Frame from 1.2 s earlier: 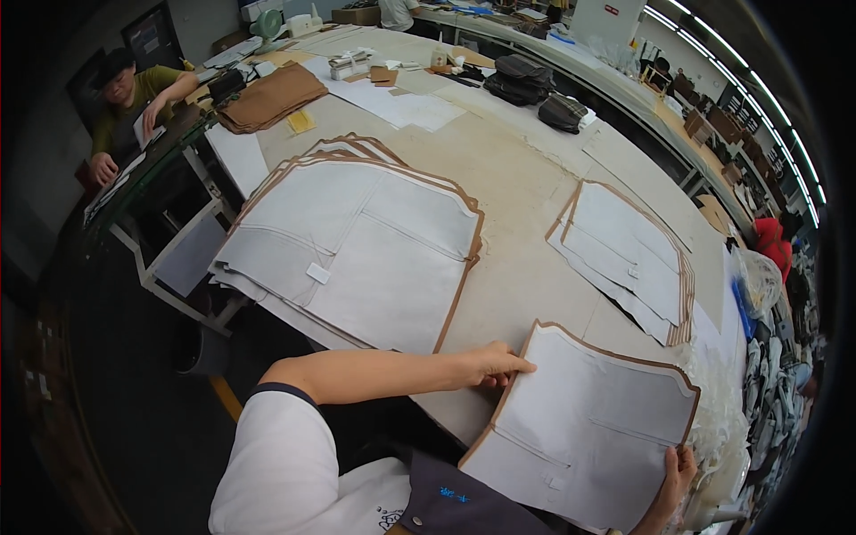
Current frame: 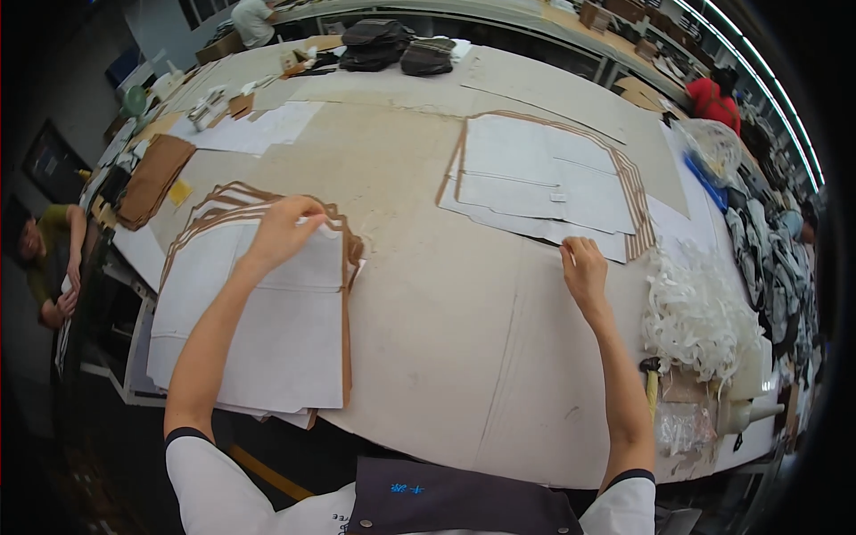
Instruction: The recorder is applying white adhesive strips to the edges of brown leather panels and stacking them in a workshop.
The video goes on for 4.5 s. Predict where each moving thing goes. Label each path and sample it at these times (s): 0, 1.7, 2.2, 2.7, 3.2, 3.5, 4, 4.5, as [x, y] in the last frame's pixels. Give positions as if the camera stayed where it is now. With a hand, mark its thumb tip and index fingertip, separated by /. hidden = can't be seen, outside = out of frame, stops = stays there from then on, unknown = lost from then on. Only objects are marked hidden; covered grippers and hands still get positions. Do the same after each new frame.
white-backed brown leather panel: [542, 174] [742, 153] [521, 348] [514, 353] [508, 364] stops
white adhesive strip: hidden hidden hidden hidden [713, 347] [741, 327] [680, 289] [704, 294]
left hand: [322, 220]/[320, 215] [542, 131]/[517, 139] [478, 197]/[481, 215] [504, 243]/[505, 235] [722, 342]/[715, 329] [753, 321]/[750, 318] [680, 284]/[679, 277] [704, 277]/[702, 277]

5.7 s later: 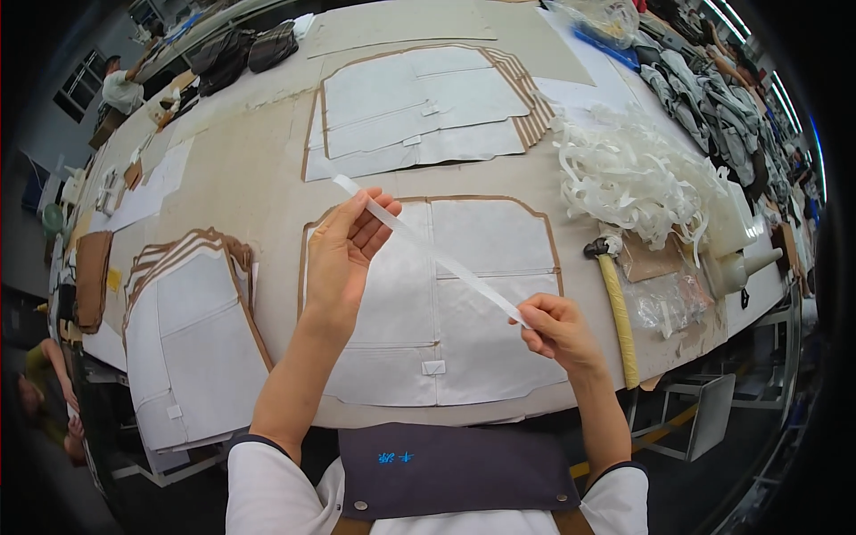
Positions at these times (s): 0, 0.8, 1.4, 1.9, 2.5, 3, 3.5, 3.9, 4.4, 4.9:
white adhesive strip: [431, 250] [434, 272] [431, 220] [427, 215] [429, 215] [429, 215] [428, 214] [434, 211] [437, 213] [456, 212]
left hand: [364, 196]/[379, 193] [464, 311]/[460, 314] [404, 219]/[395, 224] [398, 216]/[387, 221] [393, 216]/[380, 224] [394, 217]/[379, 224] [393, 215]/[377, 223] [421, 250]/[430, 217] [415, 257]/[429, 221] [446, 255]/[458, 218]
right hand: [524, 308]/[513, 324] [428, 304]/[436, 282] [456, 216]/[463, 222] [450, 209]/[460, 213] [461, 210]/[472, 213] [461, 209]/[472, 212] [460, 210]/[472, 212] [459, 212]/[469, 212] [520, 212]/[525, 221] [517, 211]/[524, 216]

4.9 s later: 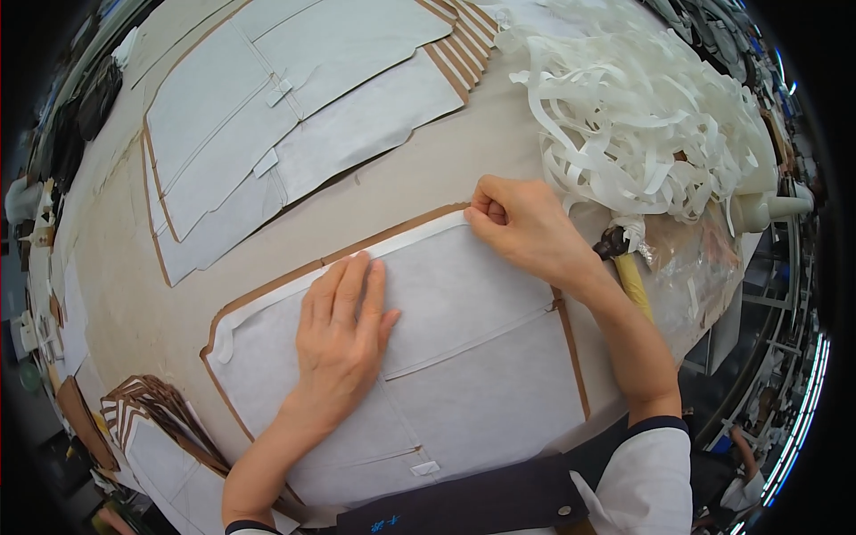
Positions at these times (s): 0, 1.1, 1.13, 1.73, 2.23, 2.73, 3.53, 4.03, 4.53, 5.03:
white adhesive strip: [374, 250] [351, 258] [350, 258] [344, 260] [347, 260] [346, 260] [348, 260] [344, 260] [345, 260] [329, 267]
left hand: [385, 315]/[380, 265] [469, 280]/[469, 230] [468, 281]/[467, 232] [457, 285]/[460, 240] [474, 299]/[471, 237] [478, 294]/[477, 230] [495, 286]/[493, 228] [489, 277]/[494, 235] [483, 269]/[492, 236] [433, 323]/[432, 293]
right hand: [473, 212]/[485, 214] [508, 227]/[518, 235] [506, 227]/[518, 235] [495, 213]/[504, 219] [494, 217]/[504, 225] [517, 221]/[523, 228] [521, 219]/[525, 228] [540, 227]/[531, 213] [535, 244]/[520, 222] [531, 242]/[511, 216]

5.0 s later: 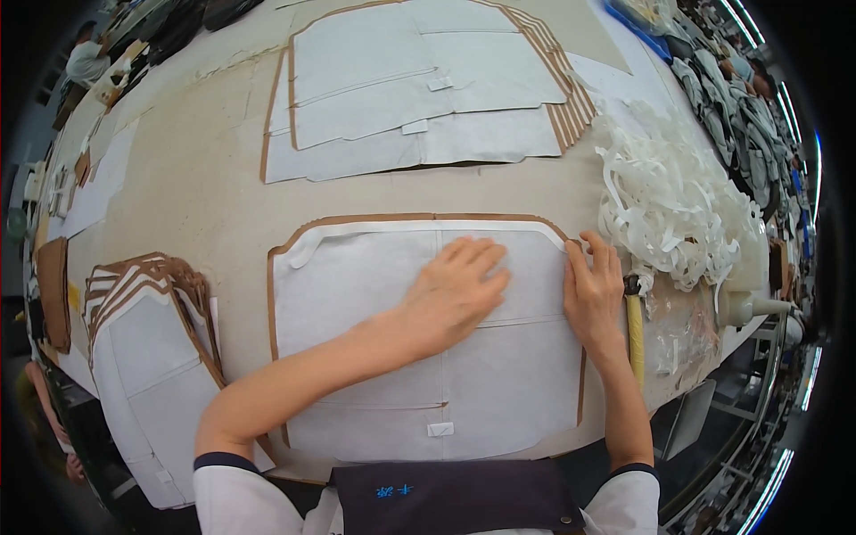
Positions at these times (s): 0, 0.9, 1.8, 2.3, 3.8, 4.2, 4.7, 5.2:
white adhesive strip: [431, 225] [425, 225] [423, 228] [421, 228] [413, 227] [407, 227] [404, 226] [416, 224]
left hand: [494, 297]/[504, 272] [353, 243]/[337, 229] [342, 231]/[332, 240] [342, 231]/[330, 240] [307, 245]/[298, 261] [284, 261]/[286, 271] [289, 256]/[286, 270] [268, 325]/[269, 314]
right hand: [575, 265]/[570, 239] [462, 256]/[447, 232] [461, 262]/[452, 234] [451, 261]/[439, 230] [345, 266]/[324, 235] [346, 267]/[320, 236] [330, 280]/[300, 251] [326, 281]/[292, 254]

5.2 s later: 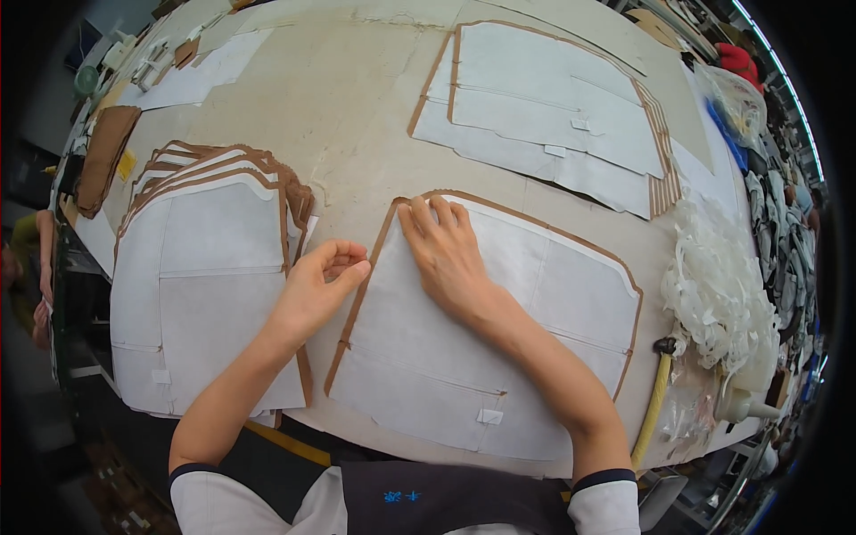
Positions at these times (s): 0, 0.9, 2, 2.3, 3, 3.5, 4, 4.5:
white-backed brown leather panel: [492, 325] [413, 295] [188, 280] stops
white-backed brown leather panel: [551, 96] [551, 96] [551, 96] [576, 93] hidden [513, 327] [490, 318] [485, 326]
white adhesive strip: [532, 227] [516, 125] [212, 161] stops
left hand: [364, 263]/[362, 255] [240, 338]/[238, 328] [486, 165]/[489, 155] [505, 167]/[511, 154] [497, 154]/[489, 121] [365, 139]/[403, 173] [428, 169]/[422, 156] [669, 214]/[660, 210]
right hand: [429, 246]/[410, 209] [589, 334]/[599, 302] [531, 150]/[531, 142] [516, 140]/[519, 136] unknown

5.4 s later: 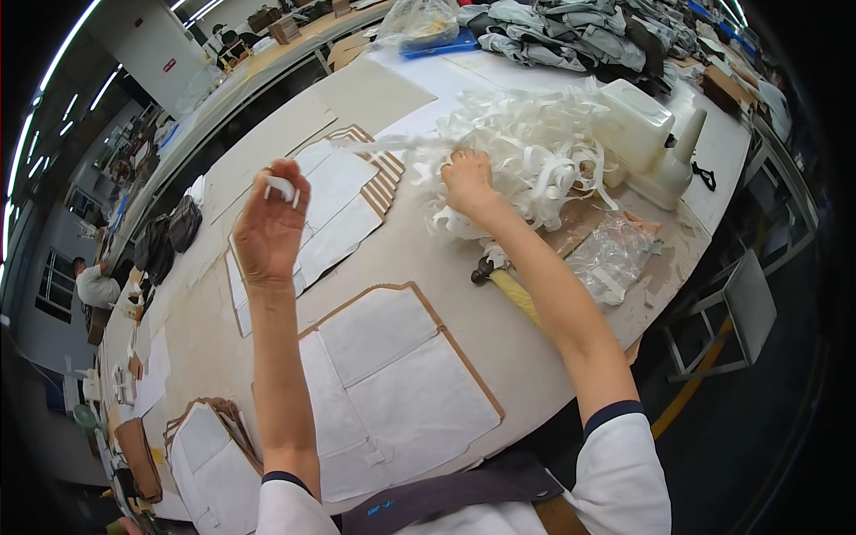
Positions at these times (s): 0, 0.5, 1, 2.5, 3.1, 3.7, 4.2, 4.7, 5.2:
white adhesive strip: [334, 150] [108, 210] [232, 314] [320, 340] [322, 334] [321, 336] [323, 335] [318, 332] [327, 330]
left hand: [255, 185]/[264, 175] [109, 238]/[117, 226] [182, 347]/[199, 343] [303, 350]/[307, 357] [305, 344]/[302, 350] [304, 345]/[299, 353] [303, 343]/[292, 334] [325, 366]/[317, 343] [331, 366]/[320, 336]
right hand: [455, 192]/[451, 176] [478, 184]/[471, 164] [265, 336]/[265, 334] [335, 333]/[345, 335] [333, 322]/[346, 319] [335, 324]/[348, 319] [333, 326]/[343, 320] [371, 297]/[382, 295] [384, 293]/[397, 296]

